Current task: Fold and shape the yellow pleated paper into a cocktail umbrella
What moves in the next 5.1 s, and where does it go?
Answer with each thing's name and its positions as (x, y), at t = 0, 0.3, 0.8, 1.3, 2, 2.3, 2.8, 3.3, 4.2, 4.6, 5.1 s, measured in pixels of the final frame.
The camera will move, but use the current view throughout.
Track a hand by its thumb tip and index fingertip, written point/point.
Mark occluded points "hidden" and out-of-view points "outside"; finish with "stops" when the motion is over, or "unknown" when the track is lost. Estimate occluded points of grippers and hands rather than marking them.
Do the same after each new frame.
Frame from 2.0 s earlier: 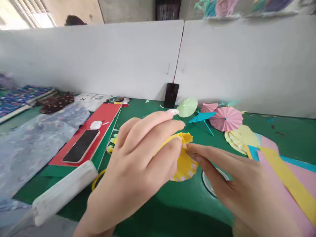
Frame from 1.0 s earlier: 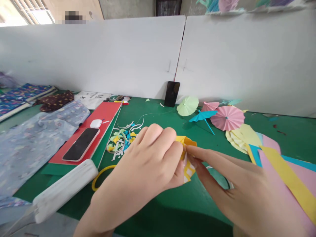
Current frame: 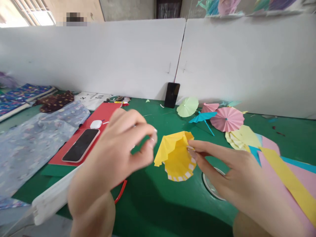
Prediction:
yellow pleated paper canopy: (175, 156) (173, 156) (172, 162) (172, 165) (168, 170) (178, 180) (192, 194) (208, 197) (185, 168) (190, 152) (196, 182)
left hand: (147, 134)/(151, 140) (130, 130)/(126, 136) (178, 154)/(180, 138) (161, 138)/(171, 130) (153, 135)/(160, 132) (158, 135)/(162, 131) (183, 204)/(195, 186) (192, 217)/(192, 199) (158, 152)/(168, 139) unknown
right hand: (196, 154)/(187, 155) (192, 151)/(180, 146) (187, 151)/(183, 135) (197, 153)/(190, 135) (193, 157)/(186, 159) (189, 158)/(188, 163) (189, 159)/(187, 165) (191, 160)/(193, 167) (204, 147)/(202, 153) (208, 145)/(193, 137) (221, 158)/(230, 159)

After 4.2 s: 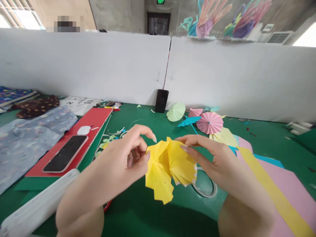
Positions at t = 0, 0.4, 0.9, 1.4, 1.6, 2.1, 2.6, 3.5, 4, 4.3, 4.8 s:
yellow pleated paper canopy: (169, 167) (173, 153) (175, 178) (169, 172) (171, 168) (174, 167) (175, 169) (170, 169) (165, 167) (170, 174) (174, 190)
left hand: (145, 154)/(153, 142) (192, 208)/(210, 195) (169, 165)/(168, 149) (165, 158)/(151, 159) (162, 153)/(150, 156) (162, 154)/(148, 163) (169, 153)/(166, 160) (167, 149)/(162, 164) (164, 141)/(159, 152) (166, 139)/(158, 152) (168, 140)/(163, 155)
right hand: (185, 148)/(184, 153) (187, 146)/(175, 140) (195, 156)/(199, 156) (208, 160)/(189, 168) (194, 179)/(190, 174) (192, 162)/(204, 177) (189, 168)/(196, 180) (185, 162)/(186, 166) (180, 158)/(185, 166) (193, 149)/(183, 141) (181, 149)/(190, 171)

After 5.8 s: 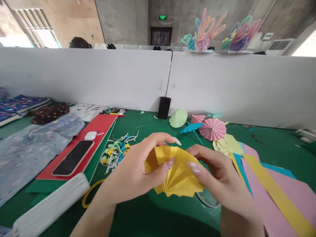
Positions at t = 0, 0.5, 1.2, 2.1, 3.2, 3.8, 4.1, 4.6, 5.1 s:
yellow pleated paper canopy: (176, 172) (177, 170) (180, 189) (178, 184) outside outside hidden hidden hidden
left hand: (168, 162)/(174, 144) (167, 154)/(183, 139) (182, 173)/(202, 157) (170, 156)/(189, 148) (166, 175)/(178, 169) outside unknown
right hand: (187, 160)/(185, 172) (181, 164)/(183, 175) (176, 179)/(178, 183) (180, 174)/(183, 180) (194, 217)/(178, 216) outside unknown

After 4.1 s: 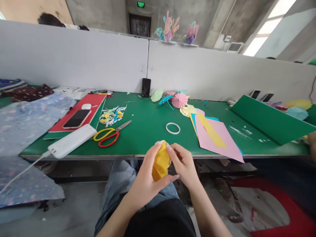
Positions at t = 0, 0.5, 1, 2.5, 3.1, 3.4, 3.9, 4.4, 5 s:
yellow pleated paper canopy: (161, 162) (152, 170) (152, 162) (145, 131) stops
left hand: (174, 175)/(162, 144) (129, 156)/(141, 143) (137, 155)/(145, 144) (146, 124)/(145, 127) (146, 123)/(144, 128) (145, 123)/(144, 127) (133, 109)/(130, 112) (144, 124)/(143, 127) (145, 123)/(143, 126)
right hand: (166, 145)/(167, 157) (171, 157)/(165, 155) (158, 146)/(153, 145) (150, 124)/(146, 126) (149, 124)/(147, 128) (150, 125)/(147, 127) (148, 122)/(149, 126) (147, 124)/(143, 126) (150, 126)/(144, 126)

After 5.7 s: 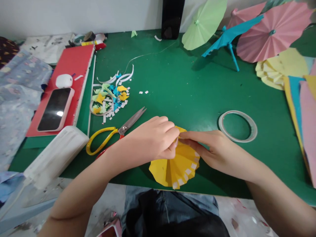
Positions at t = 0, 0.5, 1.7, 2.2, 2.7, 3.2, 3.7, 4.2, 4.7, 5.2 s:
yellow pleated paper canopy: (175, 162) (176, 161) (174, 156) (176, 161) (173, 160) (173, 160) (172, 160) (172, 160) (172, 160) (173, 155)
left hand: (173, 137)/(169, 144) (171, 137)/(168, 144) (161, 127)/(160, 133) (180, 138)/(175, 144) (177, 137)/(169, 140) (175, 135)/(168, 140) (176, 138)/(168, 142) (175, 137)/(168, 141) (175, 136)/(168, 141) (152, 116)/(151, 123)
right hand: (187, 142)/(170, 141) (188, 142)/(172, 141) (185, 139)/(175, 136) (182, 138)/(176, 140) (187, 140)/(174, 141) (188, 141)/(173, 142) (187, 141)/(171, 141) (188, 141)/(173, 143) (187, 142)/(172, 143) (187, 140)/(175, 138)

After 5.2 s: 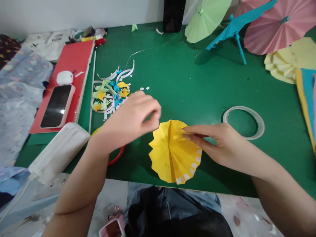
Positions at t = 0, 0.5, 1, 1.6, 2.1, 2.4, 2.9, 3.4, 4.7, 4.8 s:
yellow pleated paper canopy: (175, 151) (182, 157) (176, 155) (175, 153) (175, 153) (175, 152) (174, 154) (173, 160) (173, 151) (171, 151)
left hand: (153, 112)/(153, 119) (184, 142)/(179, 147) (177, 137)/(172, 144) (178, 135)/(174, 139) (179, 135)/(173, 139) (177, 134)/(172, 140) (177, 135)/(173, 140) (174, 138)/(174, 146) (134, 89)/(126, 103) (149, 98)/(139, 102)
right hand: (190, 137)/(177, 135) (185, 134)/(181, 137) (185, 139)/(176, 138) (185, 140)/(177, 135) (190, 140)/(176, 138) (191, 139)/(178, 138) (190, 140)/(175, 136) (188, 138)/(175, 137) (185, 138)/(177, 121) (185, 137)/(179, 123)

